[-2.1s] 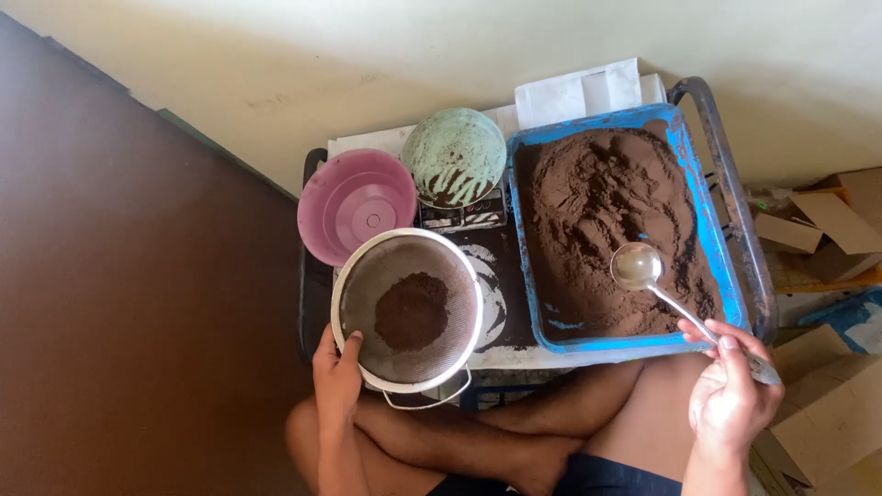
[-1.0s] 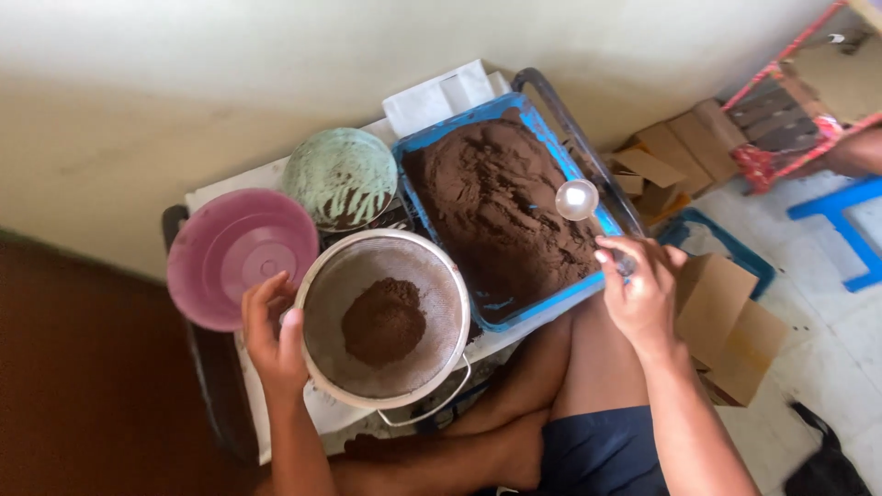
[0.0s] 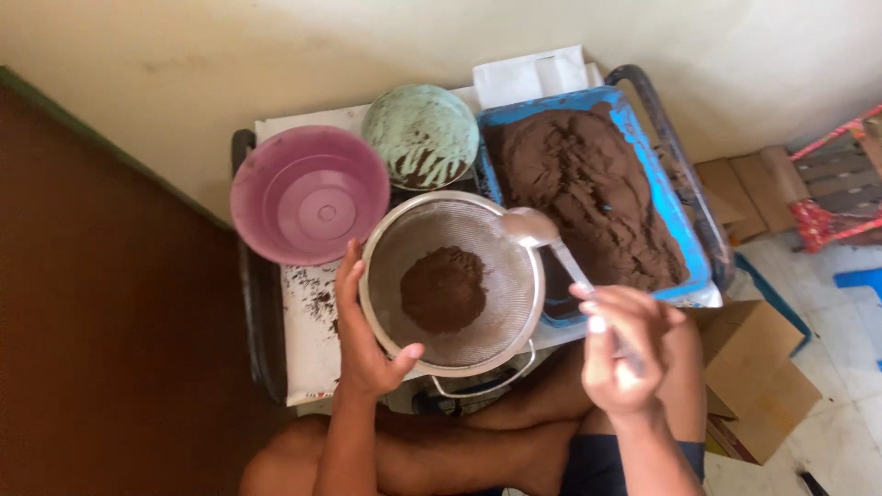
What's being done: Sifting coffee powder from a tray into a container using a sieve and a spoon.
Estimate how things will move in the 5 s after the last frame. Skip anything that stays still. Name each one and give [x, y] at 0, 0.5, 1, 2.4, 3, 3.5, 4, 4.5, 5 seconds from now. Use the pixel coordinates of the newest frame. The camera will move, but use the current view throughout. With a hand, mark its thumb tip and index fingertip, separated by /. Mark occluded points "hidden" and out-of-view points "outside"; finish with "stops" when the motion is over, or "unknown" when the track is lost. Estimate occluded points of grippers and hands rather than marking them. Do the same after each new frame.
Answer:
long-handled metal spoon: [566, 262] [676, 241] [653, 246] [662, 247] [656, 243] [646, 234] [629, 224] [533, 271] [477, 236]
left hand: [422, 340]/[361, 261] [437, 390]/[362, 273] [440, 388]/[365, 273] [444, 378]/[374, 271] [443, 378]/[371, 271] [443, 396]/[373, 272] [444, 398]/[369, 274] [442, 380]/[375, 274] [435, 362]/[374, 269]
right hand: [593, 311]/[583, 307] [682, 286]/[680, 266] [676, 292]/[669, 271] [675, 279]/[669, 255] [687, 298]/[688, 271] [669, 286]/[668, 260] [644, 251]/[640, 233] [569, 327]/[561, 299] [525, 245]/[505, 253]

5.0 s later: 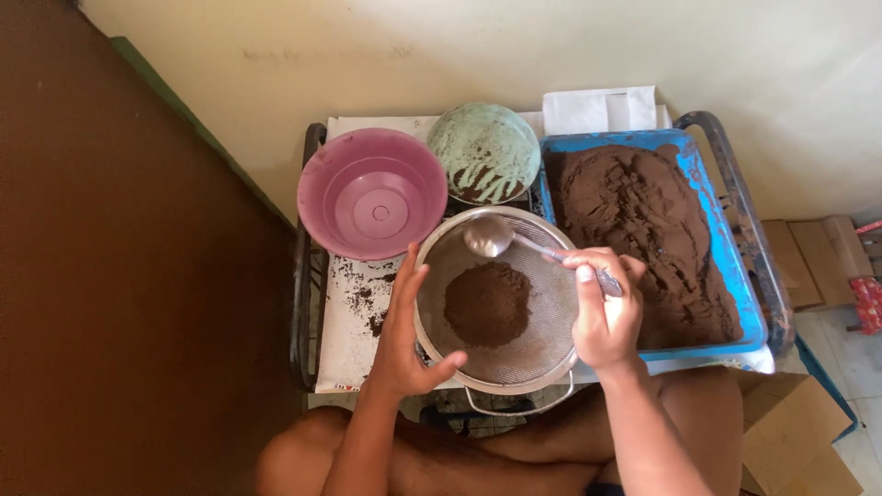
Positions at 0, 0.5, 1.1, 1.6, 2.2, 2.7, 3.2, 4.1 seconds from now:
long-handled metal spoon: [532, 247] [527, 259] [522, 260] stops
left hand: [472, 362]/[427, 263] [450, 329]/[437, 270] [440, 326]/[431, 303] [438, 325]/[429, 315] [426, 321]/[430, 314] stops
right hand: [580, 262]/[557, 267] [580, 270]/[560, 275] [571, 279]/[560, 272] stops

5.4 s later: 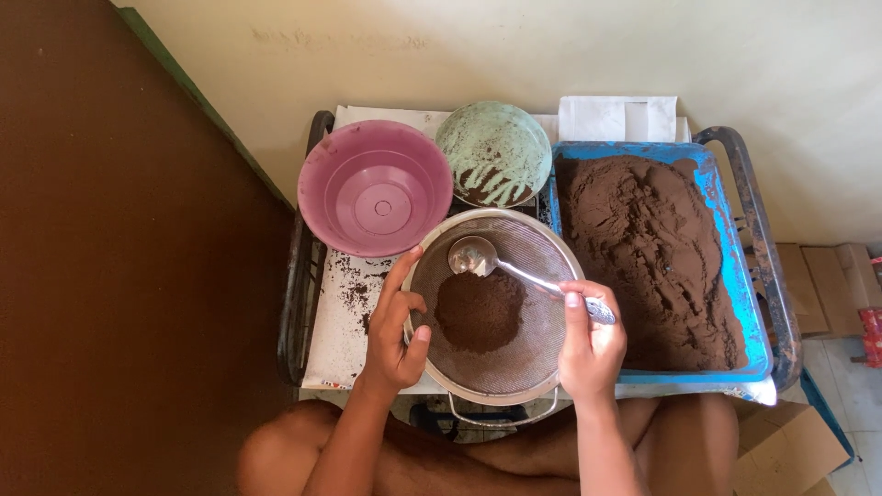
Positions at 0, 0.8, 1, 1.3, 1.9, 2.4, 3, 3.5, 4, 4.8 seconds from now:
metal mesh sieve nested in a green bowl: [493, 304] [502, 307] [504, 308] [504, 310] [483, 326] [461, 331] [444, 340] [394, 357] [441, 343] [507, 312]
long-handled metal spoon: [521, 274] [520, 307] [518, 345] [552, 376] [494, 352] [476, 361] [468, 330] [421, 345] [463, 333] [521, 311]
left hand: [426, 327]/[427, 319] [431, 323]/[426, 322] [435, 324]/[428, 323] [432, 323]/[428, 327] [395, 331]/[406, 343] [383, 343]/[390, 353] [371, 385]/[344, 319] [321, 411]/[287, 358] [367, 389]/[342, 331] [437, 337]/[435, 280]
right hand: [570, 291]/[556, 287] [546, 356]/[536, 343] [549, 398]/[532, 388] [590, 452]/[587, 432] [528, 411]/[515, 388] [503, 424]/[498, 404] [519, 371]/[499, 345] [469, 389]/[447, 372] [513, 378]/[494, 353] [565, 348]/[560, 320]

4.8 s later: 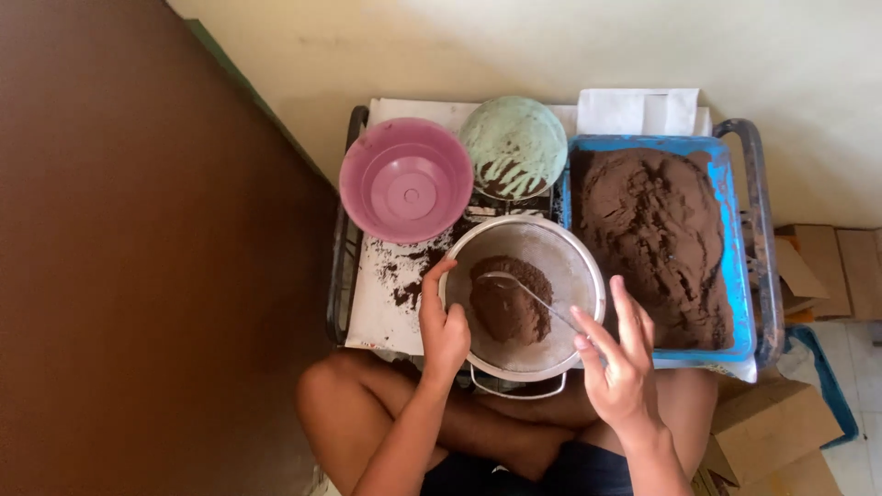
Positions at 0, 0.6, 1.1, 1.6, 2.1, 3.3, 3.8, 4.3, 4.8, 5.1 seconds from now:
long-handled metal spoon: [536, 299] [531, 319] [575, 347] [522, 301] [541, 320] [536, 321] [543, 347] [547, 331] [534, 351] [548, 340]
left hand: [455, 317]/[456, 263] [459, 316]/[463, 260] [458, 314]/[460, 260] [458, 311]/[459, 259] [456, 310]/[458, 258] [455, 309]/[455, 259] [453, 296]/[457, 247] [458, 332]/[444, 280] stops
right hand: [575, 336]/[573, 310] [555, 362]/[543, 346] [610, 406]/[600, 385] [546, 343]/[537, 324] [568, 366]/[559, 345] [564, 363]/[554, 344] [566, 388]/[556, 366] [562, 372]/[557, 351] [560, 405]/[555, 384] [573, 394]/[565, 372]

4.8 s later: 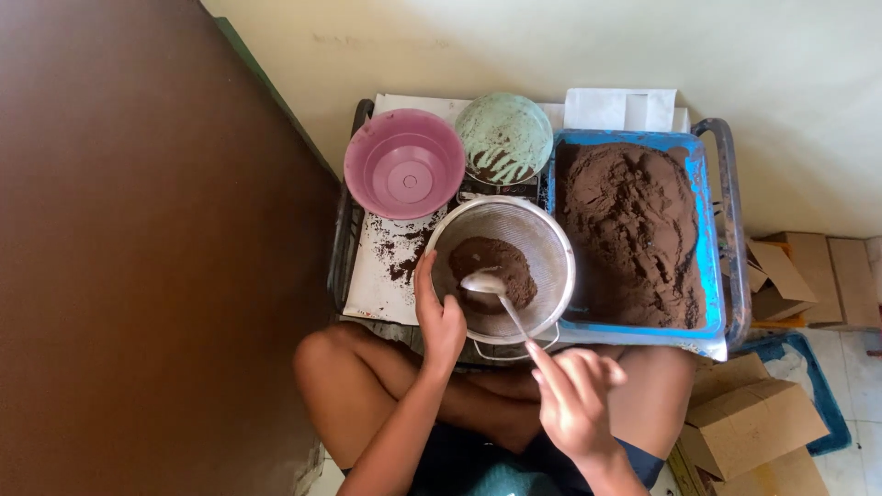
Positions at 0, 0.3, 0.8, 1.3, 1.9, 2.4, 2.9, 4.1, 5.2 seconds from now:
long-handled metal spoon: [513, 314] [528, 306] [532, 305] [518, 285] [517, 283] [576, 317] [513, 280] [560, 306] [509, 261]
right hand: [536, 364]/[531, 342] [550, 357]/[541, 334] [558, 351]/[550, 331] [537, 318]/[524, 303] [541, 320]/[530, 300] [607, 356]/[600, 338] [536, 308]/[525, 295] [593, 346]/[583, 330] [535, 287]/[523, 276]

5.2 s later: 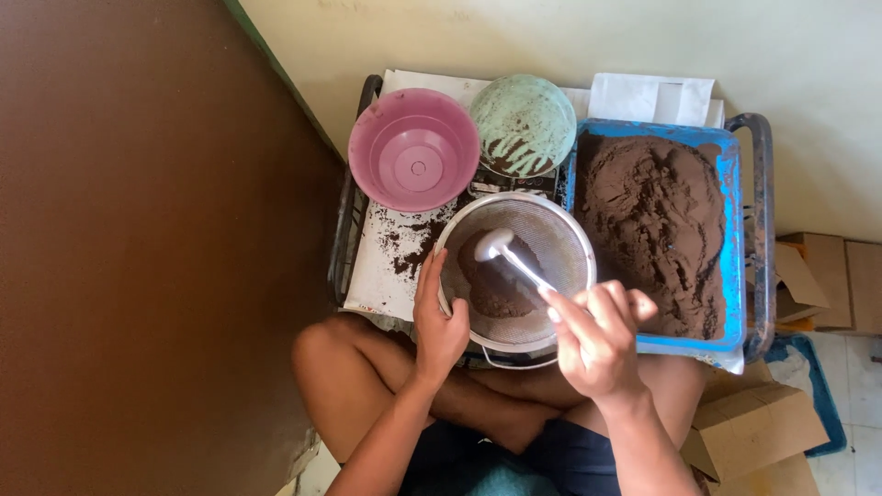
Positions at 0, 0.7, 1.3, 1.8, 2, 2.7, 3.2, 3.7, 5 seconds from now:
long-handled metal spoon: [525, 271] [547, 313] [571, 329] [519, 289] [536, 302] [554, 318] [522, 272] [549, 308] [537, 284]
right hand: [552, 301]/[540, 288] [575, 352]/[563, 331] [602, 372]/[589, 349] [543, 325]/[531, 306] [560, 335]/[549, 319] [579, 358]/[570, 341] [540, 304]/[532, 290] [577, 348]/[567, 331] [563, 320]/[557, 305]

